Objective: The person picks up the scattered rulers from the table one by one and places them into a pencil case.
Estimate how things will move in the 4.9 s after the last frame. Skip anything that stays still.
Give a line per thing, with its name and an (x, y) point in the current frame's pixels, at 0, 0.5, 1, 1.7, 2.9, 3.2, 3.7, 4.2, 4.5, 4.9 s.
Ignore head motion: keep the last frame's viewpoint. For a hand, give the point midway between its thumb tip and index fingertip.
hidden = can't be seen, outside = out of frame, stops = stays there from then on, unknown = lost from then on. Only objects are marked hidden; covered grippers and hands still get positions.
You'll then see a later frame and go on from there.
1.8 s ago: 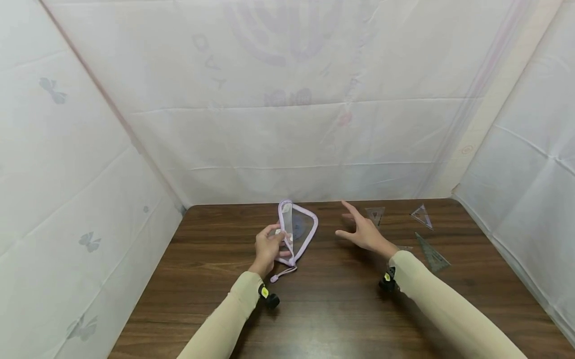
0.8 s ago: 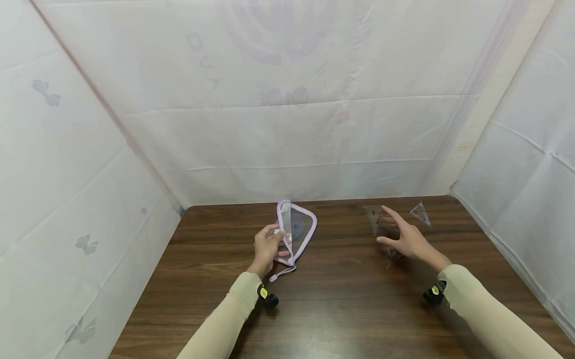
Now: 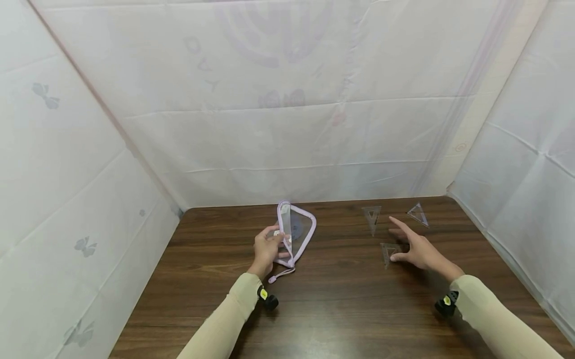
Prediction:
clear gray triangle ruler: (389, 252) (389, 251) (389, 246) (382, 239) (386, 233) (387, 230) (384, 228) (377, 224) (373, 222) (366, 219)
right hand: (385, 238) (384, 241) (382, 242) (382, 237) (386, 229) (386, 227) (384, 224) (377, 220) (374, 219) (366, 217)

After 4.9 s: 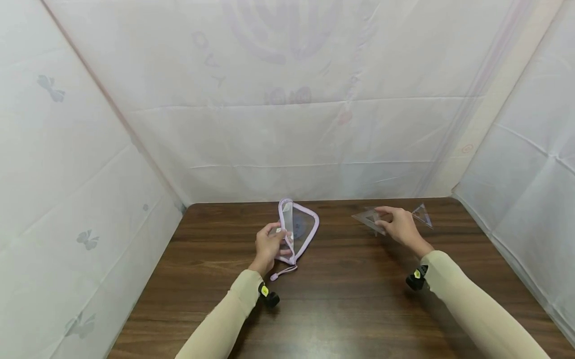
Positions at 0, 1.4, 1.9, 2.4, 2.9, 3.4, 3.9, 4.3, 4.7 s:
clear gray triangle ruler: (370, 219) (349, 213) (344, 212) (335, 211) (328, 211) (320, 212) (312, 213) (307, 214) (305, 216)
right hand: (369, 217) (346, 210) (342, 209) (333, 209) (324, 208) (316, 209) (307, 210) (303, 210) (301, 211)

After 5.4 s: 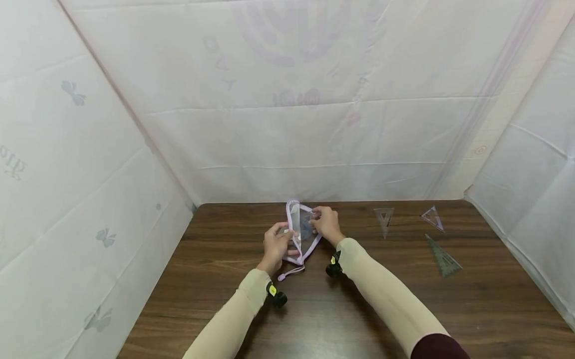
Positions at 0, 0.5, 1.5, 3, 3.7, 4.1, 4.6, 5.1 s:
right hand: (303, 217) (301, 220) (300, 219) (304, 208) (308, 207) (318, 205) (328, 203) (340, 202)

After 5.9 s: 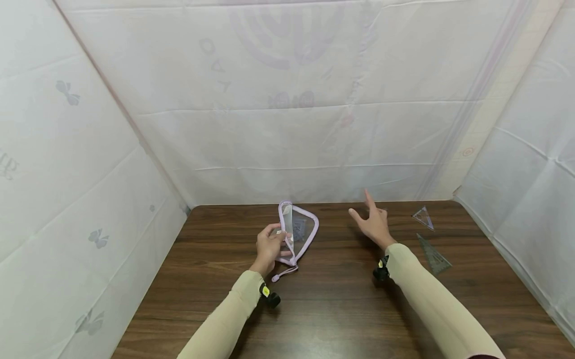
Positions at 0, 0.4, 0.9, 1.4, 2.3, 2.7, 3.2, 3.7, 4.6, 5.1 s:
right hand: (352, 200) (355, 202) (360, 204) (366, 208) (377, 213) stops

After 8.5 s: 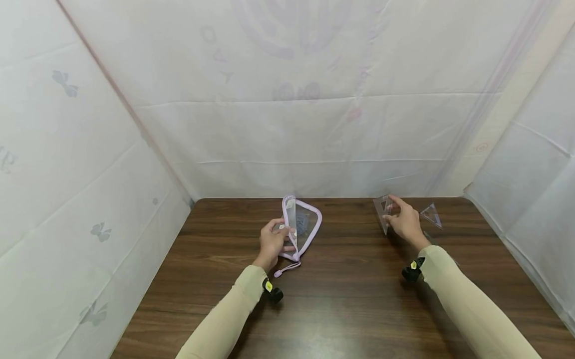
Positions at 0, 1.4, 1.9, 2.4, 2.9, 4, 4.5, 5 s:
clear gray triangle ruler: (383, 210) (374, 208) (370, 208) (364, 207) (357, 206) (345, 207) (338, 207) (333, 208)
right hand: (381, 206) (372, 204) (368, 203) (361, 203) (354, 203) (342, 203) (336, 204) (329, 205)

